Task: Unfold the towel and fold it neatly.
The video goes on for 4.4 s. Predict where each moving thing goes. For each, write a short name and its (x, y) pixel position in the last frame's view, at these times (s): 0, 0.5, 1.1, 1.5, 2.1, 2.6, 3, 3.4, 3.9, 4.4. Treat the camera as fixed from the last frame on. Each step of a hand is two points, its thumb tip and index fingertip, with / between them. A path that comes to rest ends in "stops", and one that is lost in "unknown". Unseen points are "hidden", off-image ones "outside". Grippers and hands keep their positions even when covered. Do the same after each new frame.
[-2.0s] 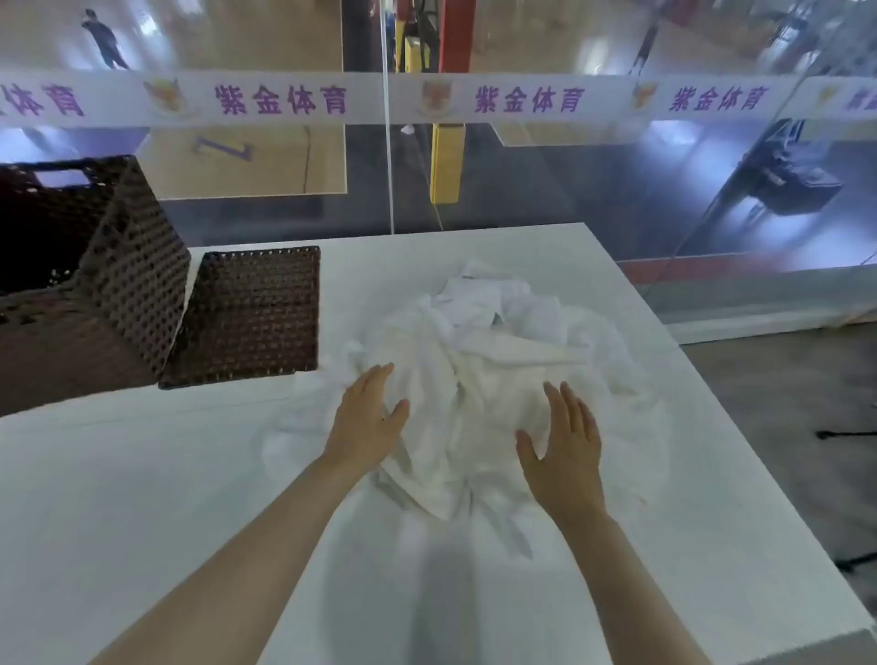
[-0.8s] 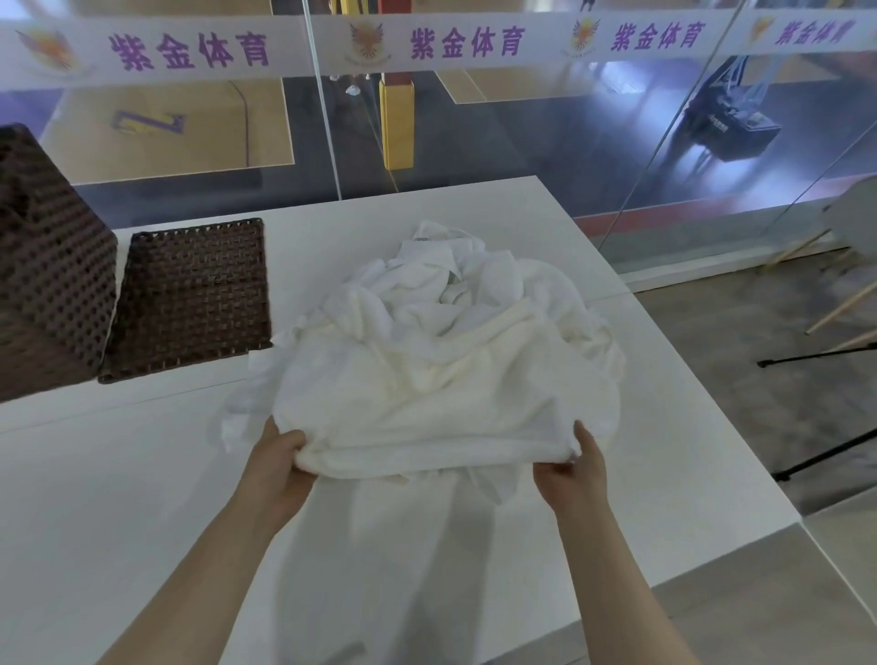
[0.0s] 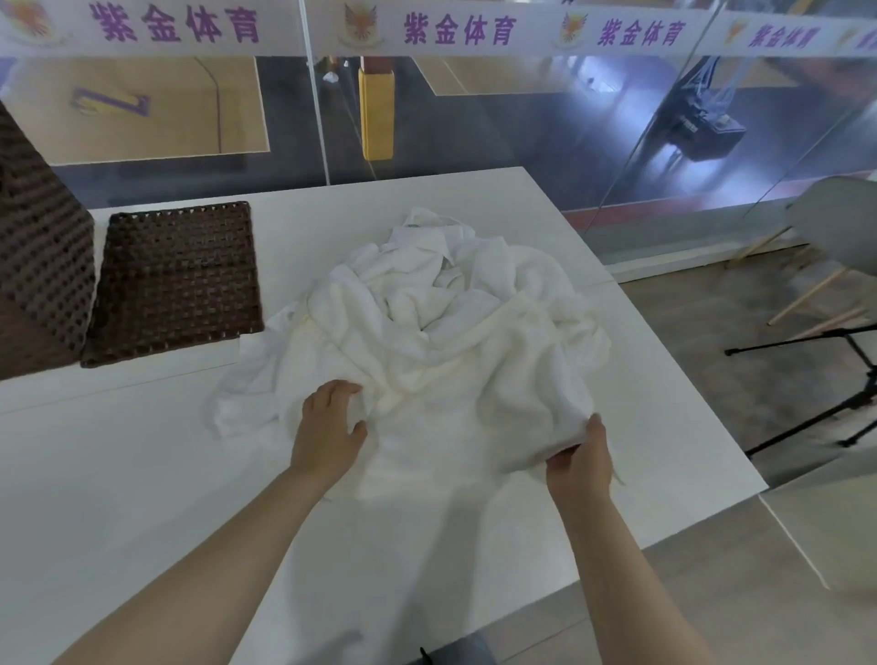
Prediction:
cream white towel: (452, 409) (462, 419) (455, 417) (439, 412) (352, 413) (131, 550) outside outside (11, 511) outside
left hand: (361, 425)/(359, 390) (375, 438)/(352, 397) (332, 457)/(340, 439) (330, 416)/(340, 400) (257, 370)/(266, 399) (96, 414)/(127, 390) outside outside outside outside
right hand: (587, 412)/(571, 408) (612, 476)/(599, 471) (627, 434)/(609, 428) (540, 399)/(546, 430) (324, 415)/(309, 398) (123, 418)/(104, 407) outside outside (1, 283)/outside (28, 172)/(31, 156)

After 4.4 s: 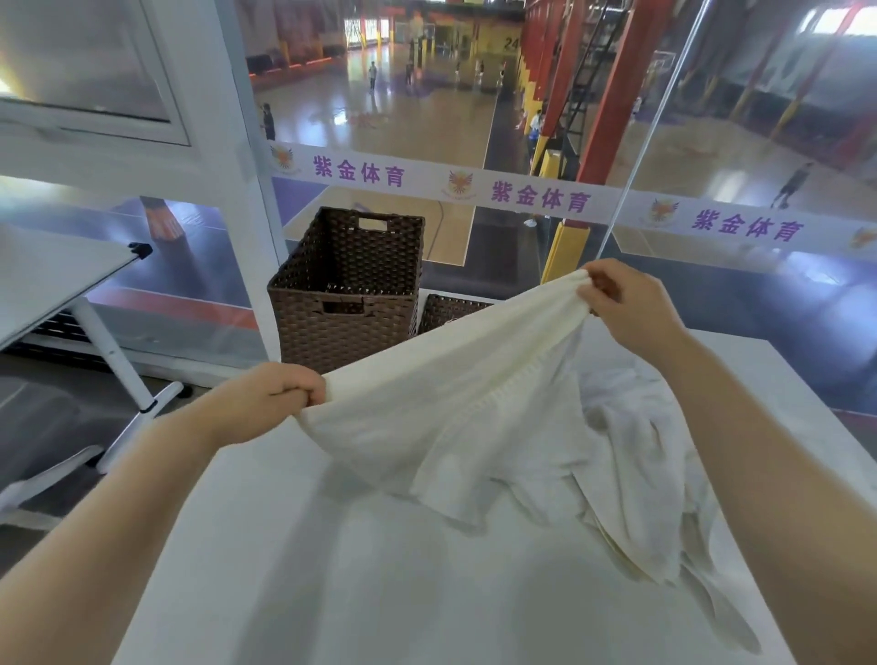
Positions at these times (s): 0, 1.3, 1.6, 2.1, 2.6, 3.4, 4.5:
cream white towel: (466, 404) (383, 331) (398, 343) (385, 398) (376, 351) (374, 359) (384, 557)
left hand: (310, 396)/(318, 416) (215, 251)/(223, 255) (227, 258)/(234, 262) (376, 262)/(386, 263) (217, 276)/(218, 284) (216, 257)/(215, 263) (225, 654)/(224, 653)
right hand: (583, 284)/(579, 275) (530, 245)/(531, 236) (516, 267)/(511, 258) (403, 291)/(387, 258) (507, 258)/(501, 246) (505, 265)/(505, 251) (525, 608)/(509, 601)

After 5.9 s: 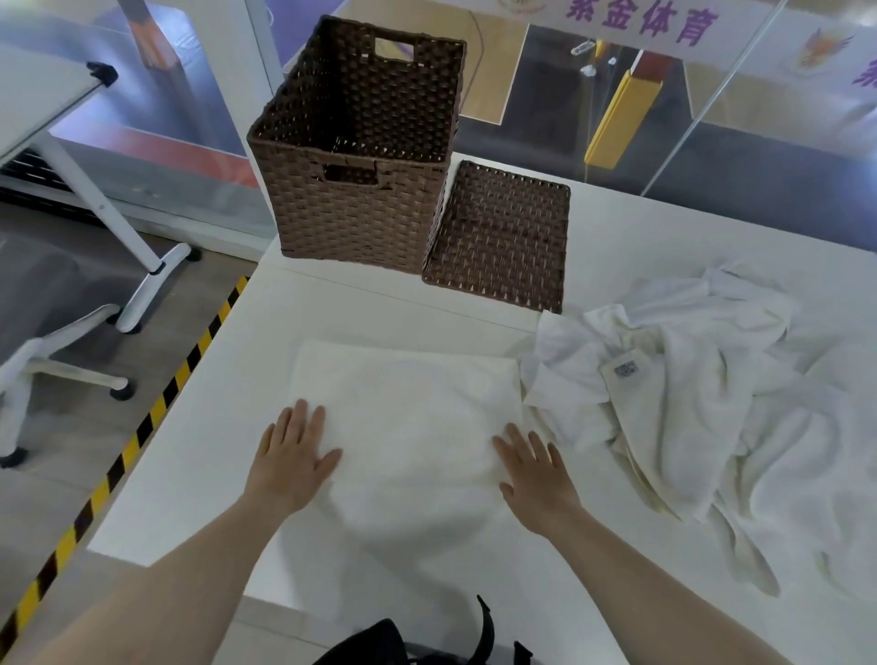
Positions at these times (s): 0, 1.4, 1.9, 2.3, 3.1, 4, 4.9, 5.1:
cream white towel: (408, 418) (369, 433) (372, 435) (397, 441) (390, 454) (406, 450) (332, 394) (326, 384)
left hand: (334, 445)/(313, 404) (435, 601)/(463, 543) (441, 571)/(462, 530) (473, 500)/(484, 446) (342, 523)/(343, 495) (390, 490)/(379, 453) (348, 437)/(325, 417) (335, 421)/(314, 384)
right hand: (503, 475)/(499, 430) (482, 456)/(485, 454) (482, 460)/(478, 460) (509, 405)/(513, 395) (361, 412)/(358, 377) (418, 488)/(443, 437) (358, 435)/(363, 391) (346, 422)/(352, 379)

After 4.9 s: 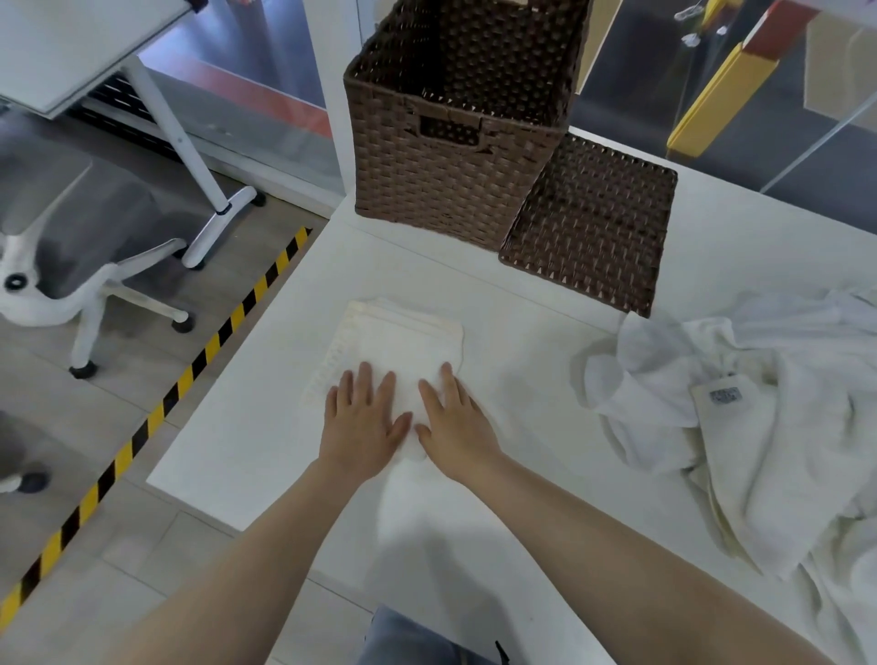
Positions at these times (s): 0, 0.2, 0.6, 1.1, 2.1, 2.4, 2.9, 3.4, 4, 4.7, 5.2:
cream white towel with label: (774, 459) (774, 459) (774, 459) (779, 458) (789, 456) (789, 468) (825, 477) (790, 503) (753, 593) (711, 627) (652, 588)
left hand: (406, 418)/(382, 391) (396, 399)/(376, 355) (390, 396)/(378, 352) (468, 446)/(475, 399) (742, 462)/(716, 412) (754, 446)/(722, 424) (740, 476)/(775, 460) (733, 475)/(714, 436) (623, 523)/(632, 510) (645, 610)/(637, 592) (542, 549)/(527, 507)
right hand: (417, 417)/(427, 371) (406, 401)/(416, 357) (426, 406)/(416, 363) (540, 455)/(530, 412) (749, 548)/(805, 506) (788, 540)/(783, 526) (744, 506)/(776, 469) (815, 545)/(800, 533) outside (833, 625)/(815, 608) (785, 617)/(778, 600)

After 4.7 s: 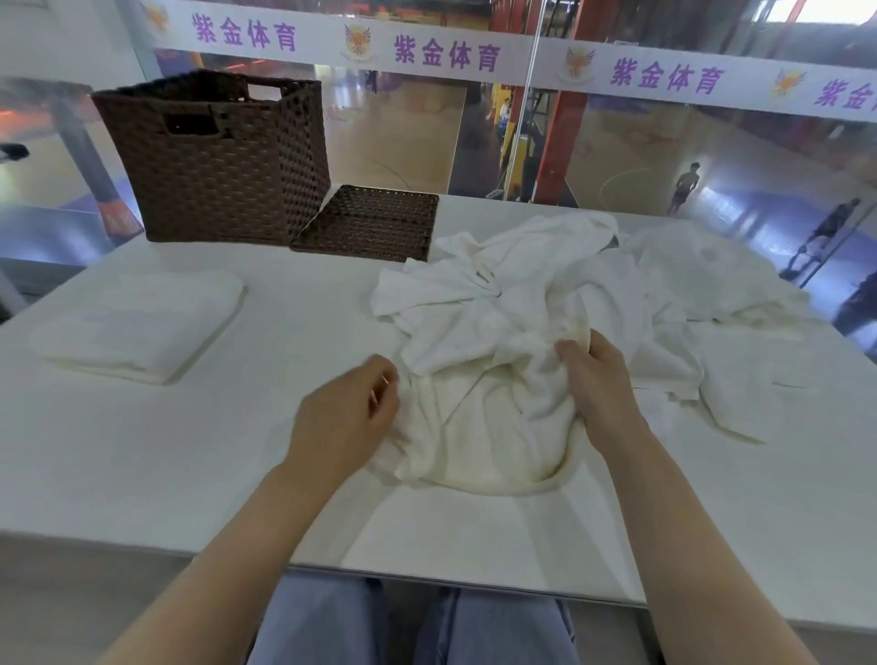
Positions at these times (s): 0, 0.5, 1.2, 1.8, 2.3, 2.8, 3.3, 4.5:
cream white towel with label: (486, 404) (440, 409) (387, 396) (386, 396) (381, 413) (399, 378) (433, 373) (401, 398)
left hand: (398, 383)/(394, 378) (306, 389)/(301, 376) (457, 420)/(437, 403) (302, 378)/(317, 375) (352, 352)/(364, 353) (237, 408)/(229, 432) (280, 380)/(309, 363) (219, 444)/(209, 404)
right hand: (562, 344)/(550, 343) (527, 354)/(521, 348) (429, 324)/(416, 335) (534, 316)/(513, 306) (386, 348)/(377, 322) (527, 296)/(513, 291) (566, 316)/(555, 301) (520, 334)/(539, 303)

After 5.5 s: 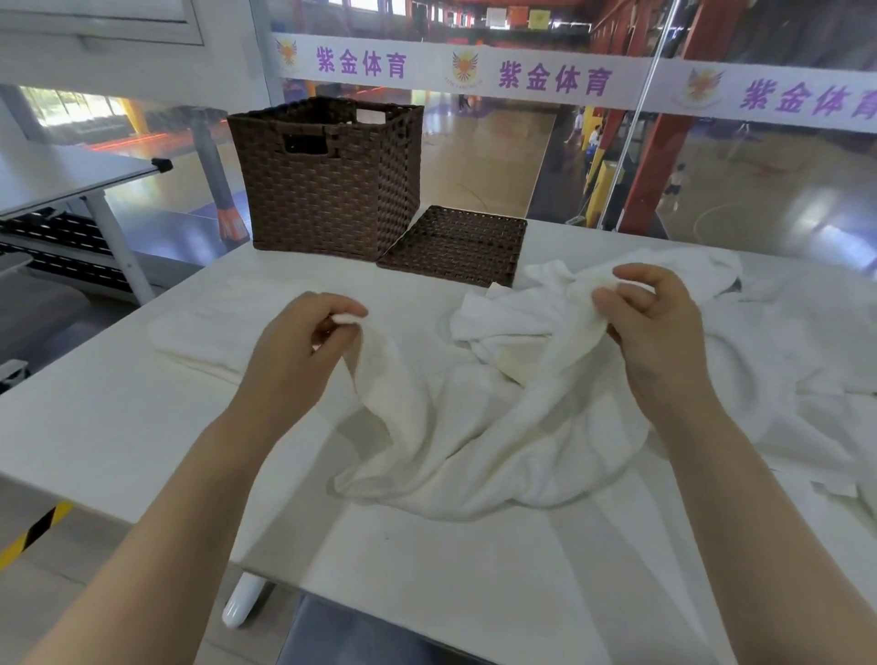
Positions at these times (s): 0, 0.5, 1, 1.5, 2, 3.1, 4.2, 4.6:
cream white towel with label: (493, 432) (487, 425) (470, 424) (474, 391) (446, 374) (475, 269) (533, 194) (483, 189)
left hand: (351, 327)/(366, 313) (479, 282)/(476, 277) (473, 283)/(477, 280) (424, 251)/(429, 252) (371, 225)/(373, 227) (313, 17)/(340, 19) outside outside
right hand: (597, 292)/(611, 273) (494, 278)/(489, 267) (517, 311)/(509, 298) (456, 503)/(470, 487) (472, 441)/(460, 446) (680, 90)/(702, 92) outside outside

